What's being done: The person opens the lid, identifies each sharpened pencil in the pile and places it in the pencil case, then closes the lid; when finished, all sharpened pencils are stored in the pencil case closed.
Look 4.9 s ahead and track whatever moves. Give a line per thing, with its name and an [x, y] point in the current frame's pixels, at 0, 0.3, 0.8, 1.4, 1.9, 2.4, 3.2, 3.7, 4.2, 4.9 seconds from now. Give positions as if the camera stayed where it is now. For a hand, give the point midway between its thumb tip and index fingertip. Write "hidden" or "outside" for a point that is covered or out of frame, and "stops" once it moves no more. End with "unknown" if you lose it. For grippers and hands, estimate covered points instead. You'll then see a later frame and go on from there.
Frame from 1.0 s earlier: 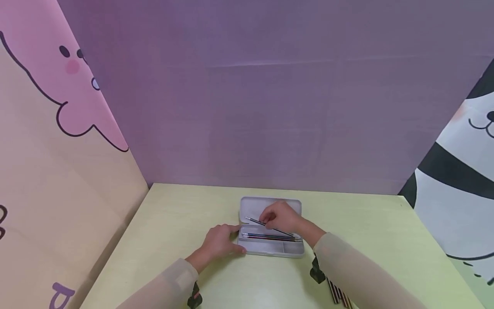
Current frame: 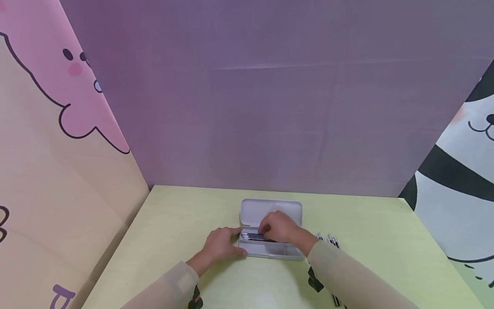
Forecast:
black sharpened pencil: hidden hidden hidden [346, 271] [346, 271] [346, 271] [351, 268] [346, 249] [301, 220] [275, 228]
right hand: [271, 232] [272, 233] [288, 220] [342, 235] [349, 251] [349, 254] [349, 251] [344, 235] [303, 214] [277, 223]

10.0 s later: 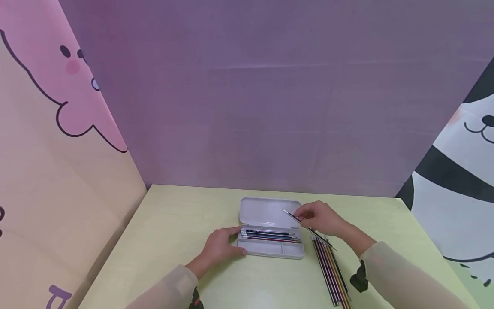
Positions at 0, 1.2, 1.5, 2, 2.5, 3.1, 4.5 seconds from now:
dark patterned sharpened pencil: [310, 230] [268, 238] stops
right hand: [305, 218] [268, 233] [268, 233] [282, 220] [326, 222] [339, 241] [339, 246]

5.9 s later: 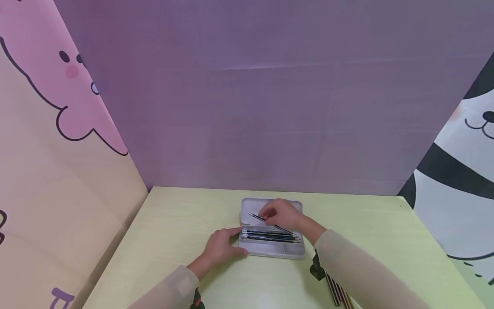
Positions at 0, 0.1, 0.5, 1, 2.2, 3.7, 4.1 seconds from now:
dark sharpened pencil: [274, 225] [272, 228] [268, 233] stops
lavender pencil case lid: [271, 212] [271, 212] [271, 212] [271, 212] [271, 212] [272, 220] [272, 225]
left hand: [255, 236] [255, 236] [254, 237] [255, 236] [247, 212] [252, 212] [252, 221]
right hand: [272, 218] [269, 221] [268, 228] [269, 231] [315, 215] [310, 216] [312, 225]

